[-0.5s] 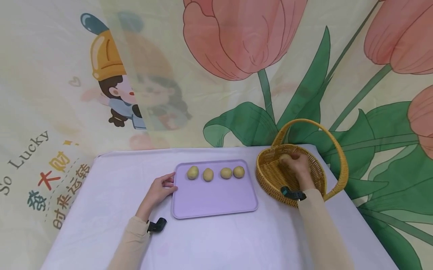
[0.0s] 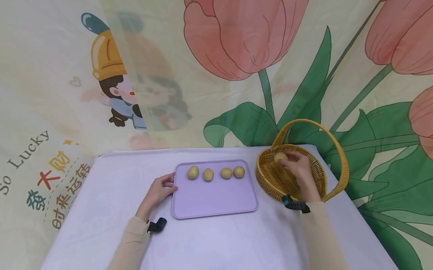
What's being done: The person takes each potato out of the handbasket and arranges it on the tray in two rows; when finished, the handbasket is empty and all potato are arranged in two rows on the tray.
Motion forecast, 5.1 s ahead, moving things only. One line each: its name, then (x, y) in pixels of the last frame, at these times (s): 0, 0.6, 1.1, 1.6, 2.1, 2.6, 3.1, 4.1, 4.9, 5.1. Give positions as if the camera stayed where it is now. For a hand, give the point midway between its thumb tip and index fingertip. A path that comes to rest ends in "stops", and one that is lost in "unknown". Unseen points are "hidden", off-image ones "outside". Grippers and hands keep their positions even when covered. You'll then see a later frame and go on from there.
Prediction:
large yellow potato: (280, 158) (265, 163) (244, 172) (221, 188) (204, 197) (195, 202) stops
right hand: (282, 156) (266, 162) (244, 172) (221, 187) (203, 197) (192, 202) (192, 203) (196, 198) (213, 184) (219, 180)

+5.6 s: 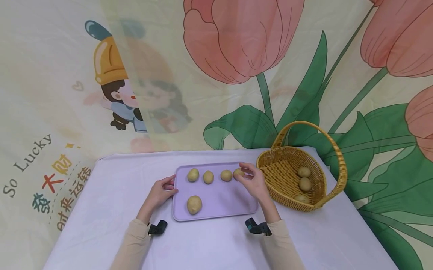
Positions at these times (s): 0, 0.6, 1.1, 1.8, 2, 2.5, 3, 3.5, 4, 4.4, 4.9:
round yellow potato: (302, 199) (302, 199) hidden hidden hidden hidden hidden hidden (288, 190) (288, 180) (281, 176)
right hand: (236, 170) (265, 164) (283, 166) (296, 178) (297, 182) (296, 188) (292, 191) (289, 192) (288, 185) (288, 177) (281, 173)

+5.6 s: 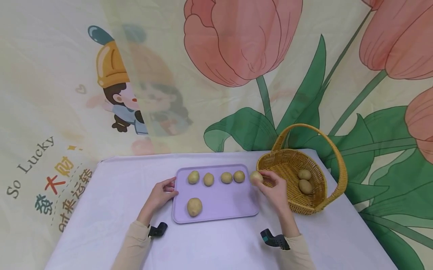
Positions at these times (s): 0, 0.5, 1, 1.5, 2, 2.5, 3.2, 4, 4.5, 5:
round yellow potato: (256, 178) (226, 190) (213, 199) (210, 202) (205, 197) (204, 197) (208, 201) stops
right hand: (255, 177) (224, 189) (210, 198) (208, 201) (207, 200) (206, 199) (208, 202) (211, 198) (244, 173) (287, 166)

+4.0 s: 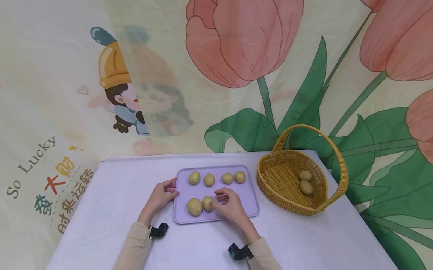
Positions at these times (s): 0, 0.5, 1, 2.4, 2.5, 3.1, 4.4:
oval yellow potato: (306, 187) (306, 187) hidden (303, 184) (302, 184) (299, 182) (259, 180)
right hand: (212, 199) (245, 174) (288, 167) (305, 182) (304, 183) (301, 181) (261, 181)

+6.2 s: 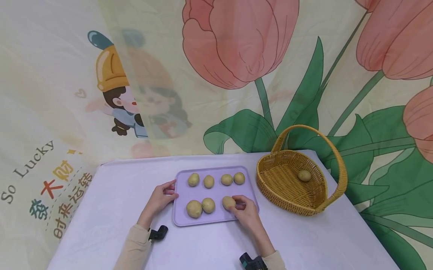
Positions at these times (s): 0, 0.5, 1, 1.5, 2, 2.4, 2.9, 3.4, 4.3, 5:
right hand: (229, 205) (232, 204) (236, 199) (240, 194) (243, 189) (245, 186) (248, 183) (252, 179) (260, 176) (270, 173)

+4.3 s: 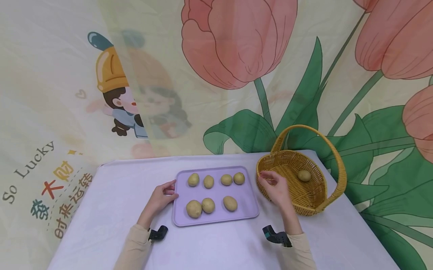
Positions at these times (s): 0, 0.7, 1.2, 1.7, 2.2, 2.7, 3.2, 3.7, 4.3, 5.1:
right hand: (260, 176) (270, 173) (275, 171) (279, 172) (282, 173) (288, 172) (294, 172) (302, 172) (305, 172) (304, 175)

